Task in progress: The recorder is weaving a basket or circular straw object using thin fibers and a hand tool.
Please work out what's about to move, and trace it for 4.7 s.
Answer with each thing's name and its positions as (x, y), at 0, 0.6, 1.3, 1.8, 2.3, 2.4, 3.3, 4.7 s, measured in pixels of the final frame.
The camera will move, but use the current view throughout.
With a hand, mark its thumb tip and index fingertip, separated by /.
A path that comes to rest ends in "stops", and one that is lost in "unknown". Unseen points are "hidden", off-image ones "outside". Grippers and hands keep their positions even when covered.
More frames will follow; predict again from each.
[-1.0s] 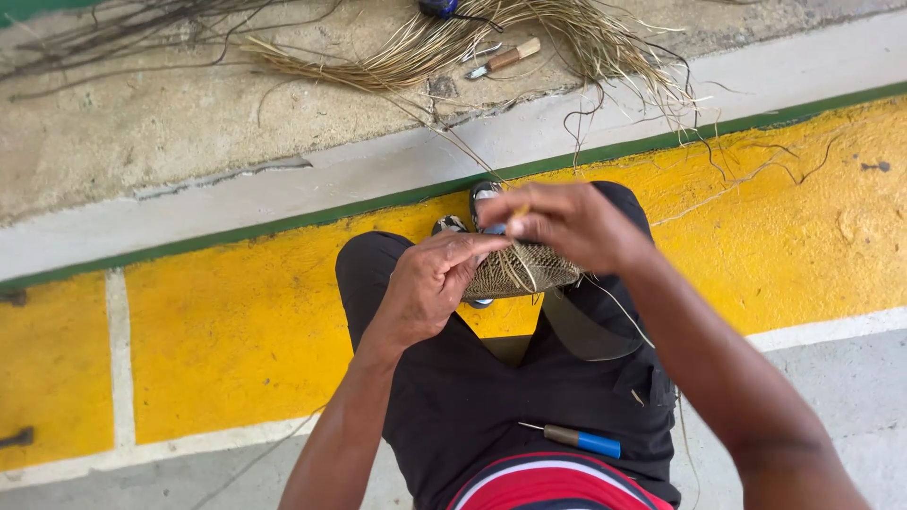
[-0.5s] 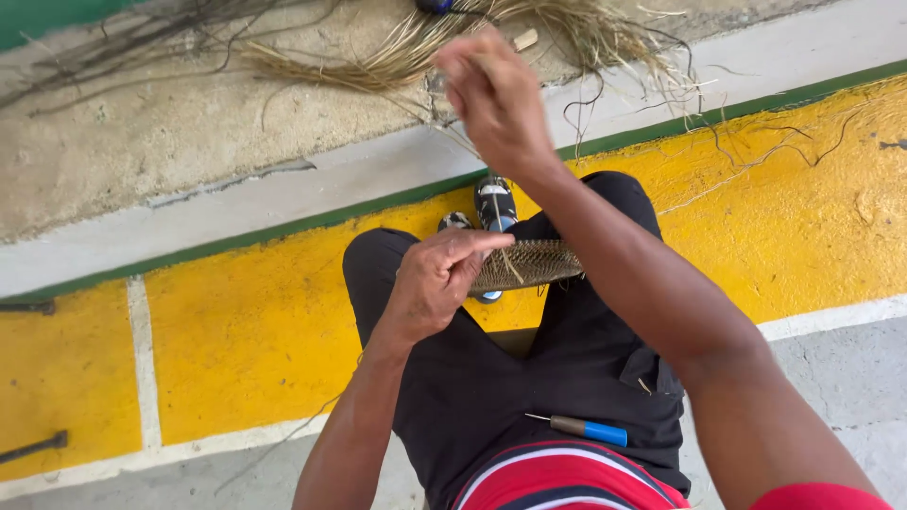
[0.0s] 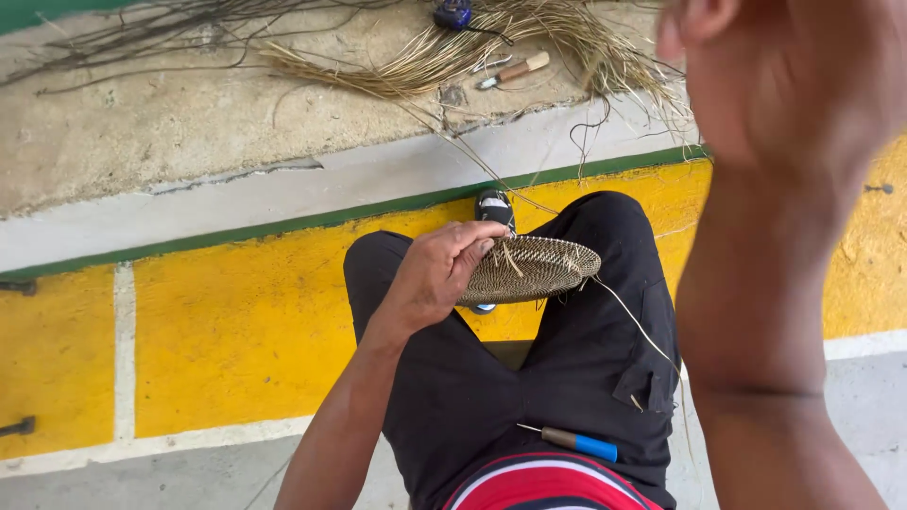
round woven straw disc: (517, 269) (507, 277) (502, 299) (503, 302) (492, 297) stops
pale straw weaving strand: (546, 163) (605, 179) (567, 343) (549, 229) (611, 250) (622, 253) (506, 225) (576, 219)
dark thin fiber strand: (271, 429) (242, 432) (296, 419) (302, 400) (293, 391) (287, 380) (315, 401) (335, 388)
left hand: (488, 245)/(502, 228) (490, 249)/(504, 229) (500, 299)/(515, 277) (503, 344)/(491, 329) (508, 284)/(506, 265) (510, 273)/(507, 263) (500, 283)/(517, 256) (507, 319)/(501, 301)
right hand: (696, 4)/(675, 30) (523, 251)/(525, 240) (544, 277)/(532, 267) (565, 172)/(559, 177) (558, 282)/(551, 271) (560, 263)/(550, 250) (547, 271)/(542, 248) (539, 314)/(545, 296)

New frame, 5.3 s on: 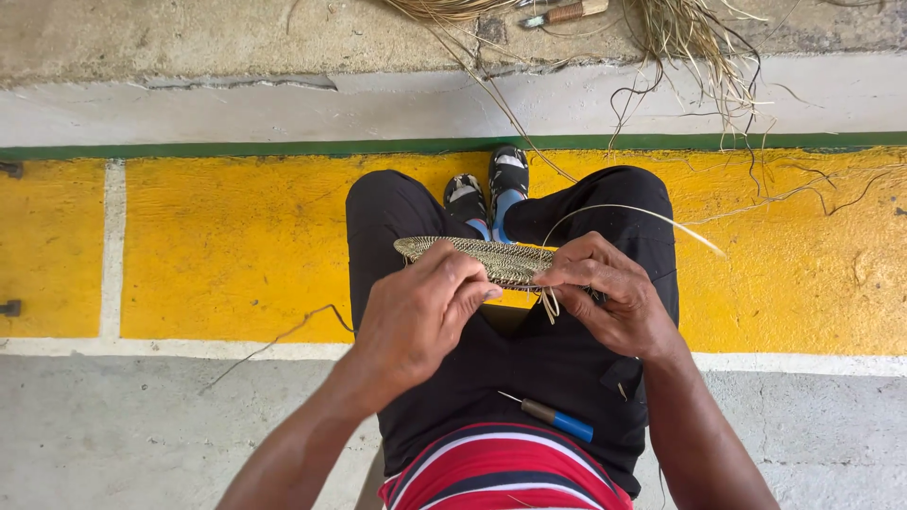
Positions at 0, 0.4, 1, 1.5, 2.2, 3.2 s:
round woven straw disc: (496, 262) (502, 257) (500, 258) (509, 261) (518, 242) (497, 236)
pale straw weaving strand: (624, 207) (622, 211) (633, 219) (608, 193) (616, 127) (682, 177)
dark thin fiber strand: (291, 331) (219, 301) (275, 247) (285, 224) (308, 217) (278, 225)
left hand: (495, 292)/(478, 283) (510, 279)/(483, 278) (526, 290)/(489, 294) (523, 300)/(513, 275) (536, 223)/(533, 213) (536, 219)/(554, 211)
right hand: (554, 295)/(541, 281) (551, 285)/(542, 274) (553, 290)/(543, 278) (553, 301)/(555, 260) (568, 211)/(563, 195) (584, 95)/(573, 109)

